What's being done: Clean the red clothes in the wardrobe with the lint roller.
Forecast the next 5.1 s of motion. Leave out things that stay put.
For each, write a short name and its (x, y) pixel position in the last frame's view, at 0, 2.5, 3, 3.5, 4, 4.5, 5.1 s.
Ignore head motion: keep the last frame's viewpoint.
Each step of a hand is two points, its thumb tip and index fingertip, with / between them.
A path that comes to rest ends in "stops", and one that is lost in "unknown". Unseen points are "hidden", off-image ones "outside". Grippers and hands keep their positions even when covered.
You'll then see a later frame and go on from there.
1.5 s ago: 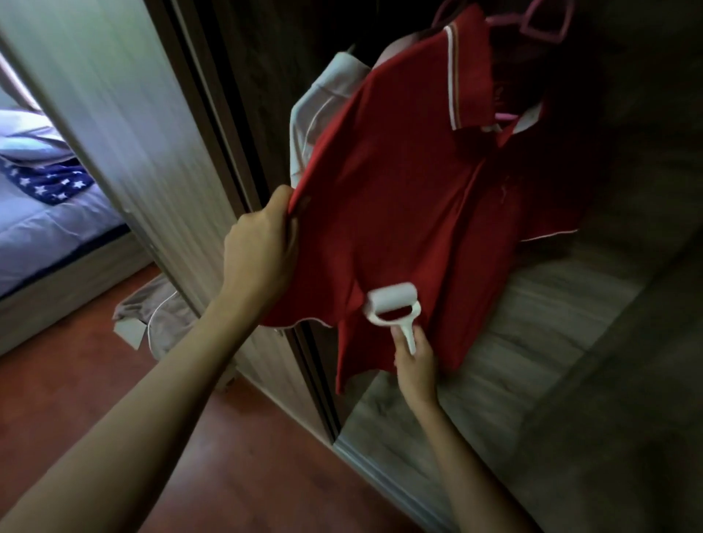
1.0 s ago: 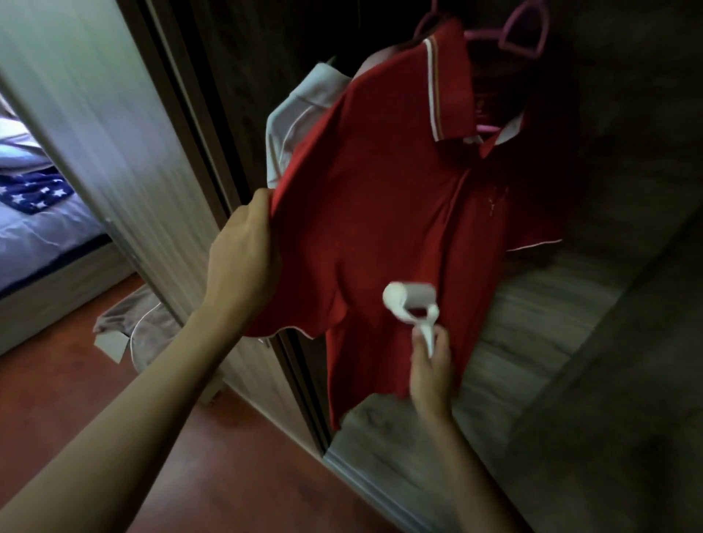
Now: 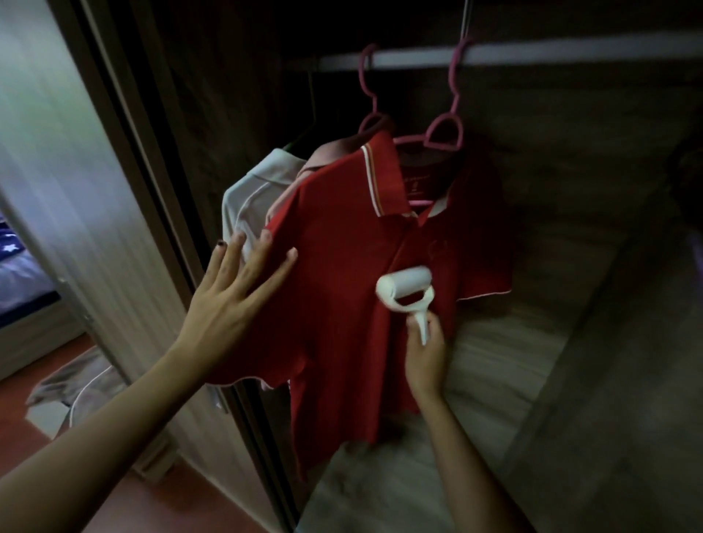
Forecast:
white lint roller: (408, 291) (379, 325) (353, 382) (379, 396) (414, 360) (426, 373) (449, 426)
red polo shirt with white trim: (362, 280) hidden (373, 272) (373, 273) (386, 283) (399, 291) (357, 297)
right hand: (413, 320)/(409, 322) (377, 363)/(391, 347) (361, 416)/(369, 393) (386, 430)/(396, 408) (418, 385)/(427, 382) (422, 405)/(431, 405) (438, 462)/(431, 487)

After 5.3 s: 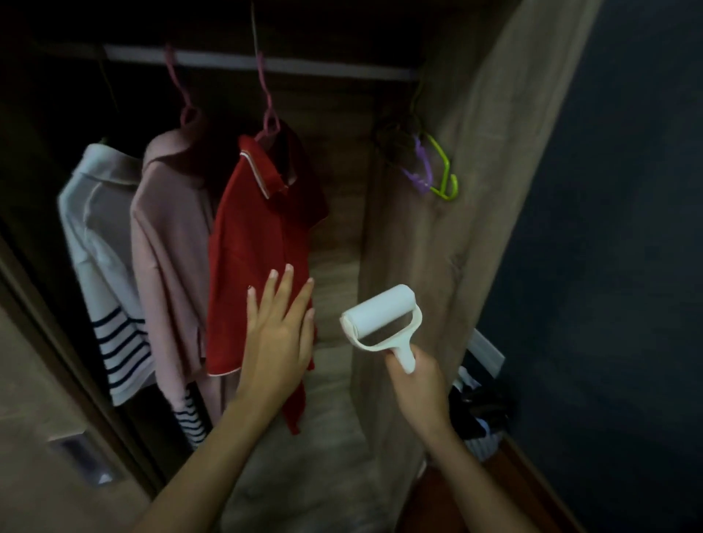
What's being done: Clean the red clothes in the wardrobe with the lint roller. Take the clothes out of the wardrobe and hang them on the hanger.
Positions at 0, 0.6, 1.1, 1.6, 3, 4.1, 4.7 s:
white lint roller: (383, 322) outside outside outside hidden hidden hidden
left hand: (307, 312)/(307, 282) (624, 468)/(605, 422) outside outside outside outside outside
right hand: (393, 354)/(395, 375) outside outside outside (373, 21)/outside outside outside

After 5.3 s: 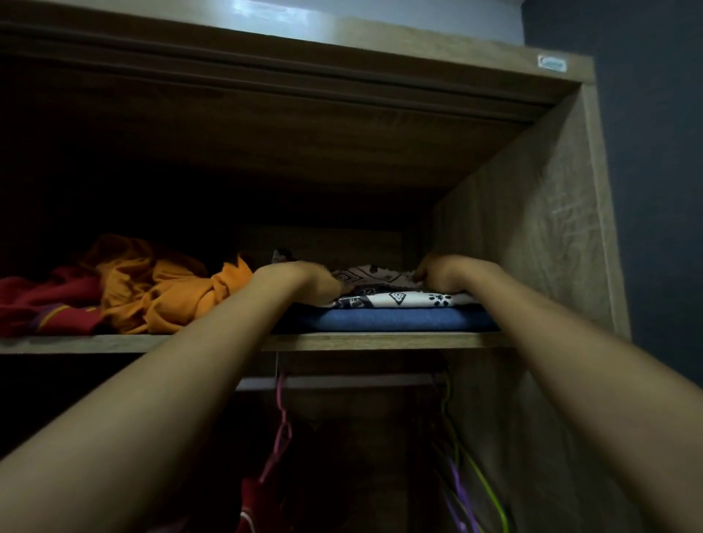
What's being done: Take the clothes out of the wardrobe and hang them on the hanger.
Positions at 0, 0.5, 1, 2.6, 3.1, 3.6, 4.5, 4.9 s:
folded black-and-white patterned cloth: (379, 290) (380, 296) (388, 295) (393, 308) stops
orange shirt: (167, 290) (167, 290) (167, 290) hidden (124, 518) outside hidden hidden
left hand: (351, 283)/(330, 291) (352, 290)/(348, 306) (358, 285)/(344, 287) unknown
right hand: (423, 287)/(420, 284) (396, 286)/(414, 299) (416, 288)/(410, 294) unknown

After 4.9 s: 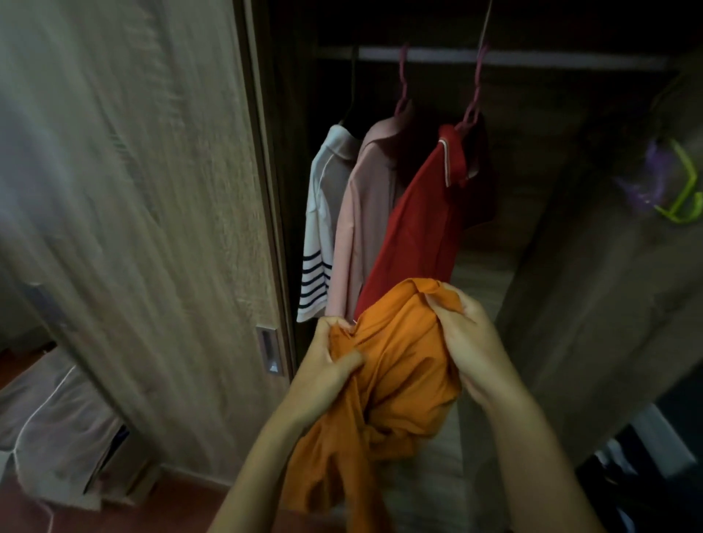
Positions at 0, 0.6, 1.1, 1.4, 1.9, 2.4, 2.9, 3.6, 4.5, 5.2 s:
orange shirt: (379, 385) (436, 381) (421, 364) (416, 357) (417, 372) (451, 381) (540, 372) (469, 356) (463, 292) (443, 239)
purple plastic hanger: (648, 181) (648, 181) (648, 181) (648, 181) (648, 181) (648, 181) (648, 181) (648, 181) (648, 181) (617, 190)
left hand: (369, 350)/(359, 333) (334, 268)/(336, 296) (368, 253)/(369, 282) (364, 247)/(370, 277) (420, 239)/(424, 253) (465, 312)/(432, 257) (448, 391)/(433, 377) (384, 213)/(396, 217) (476, 156)/(462, 180) (469, 185)/(470, 186)
right hand: (425, 286)/(408, 299) (522, 255)/(507, 256) (550, 274)/(536, 280) (505, 288)/(500, 258) (456, 335)/(454, 291) (496, 261)/(482, 274) (671, 194)/(662, 196) (584, 296)/(552, 277) (604, 192)/(615, 187) (628, 130)/(625, 130)

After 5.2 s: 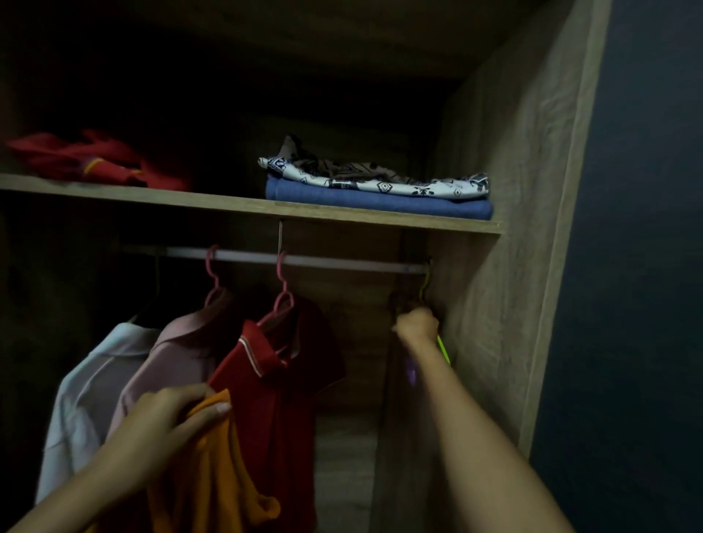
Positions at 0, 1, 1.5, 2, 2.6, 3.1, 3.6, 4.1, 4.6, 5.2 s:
orange shirt: (209, 478) outside outside outside outside outside outside outside outside outside
purple plastic hanger: (412, 368) outside outside outside outside outside outside (303, 511) (322, 491) (316, 458)
left hand: (230, 411)/(234, 410) (190, 504)/(210, 487) outside outside outside outside (166, 520)/(176, 524) outside outside (194, 476)/(210, 447)
right hand: (403, 320)/(405, 317) outside outside outside outside outside outside (290, 506)/(305, 502) (299, 505)/(304, 493) (292, 518)/(301, 488)

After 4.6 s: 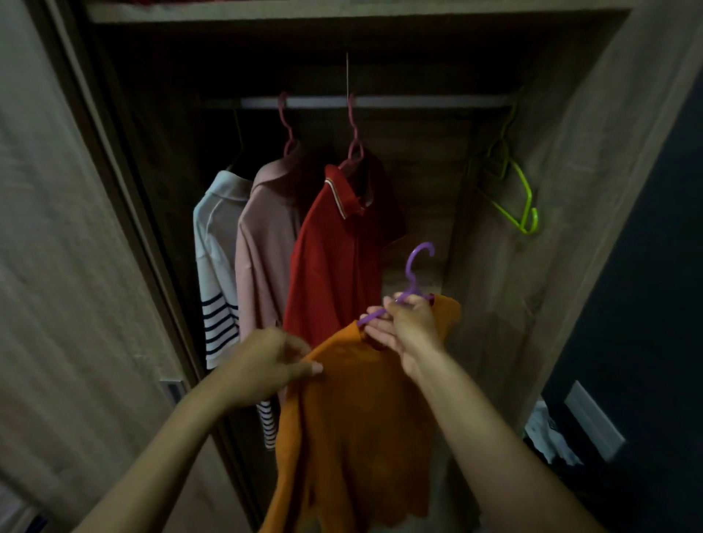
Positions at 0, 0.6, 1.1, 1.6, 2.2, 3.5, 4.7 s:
orange shirt: (357, 423) (378, 427) (392, 304) (394, 280) (394, 250) stops
purple plastic hanger: (404, 291) (396, 272) (399, 137) (388, 119) (380, 124) stops
red polo shirt with yellow trim: outside outside outside outside outside outside (253, 354)
left hand: (329, 363)/(318, 367) (307, 269)/(314, 252) (325, 221)/(325, 167) (321, 223)/(328, 167) (323, 206)/(320, 160) outside/(146, 16) (248, 207)/(241, 238)
right hand: (386, 299)/(389, 294) (380, 311)/(385, 295) (385, 170)/(383, 160) (385, 148)/(375, 155) (360, 198)/(395, 153) outside (296, 331)/(286, 321)

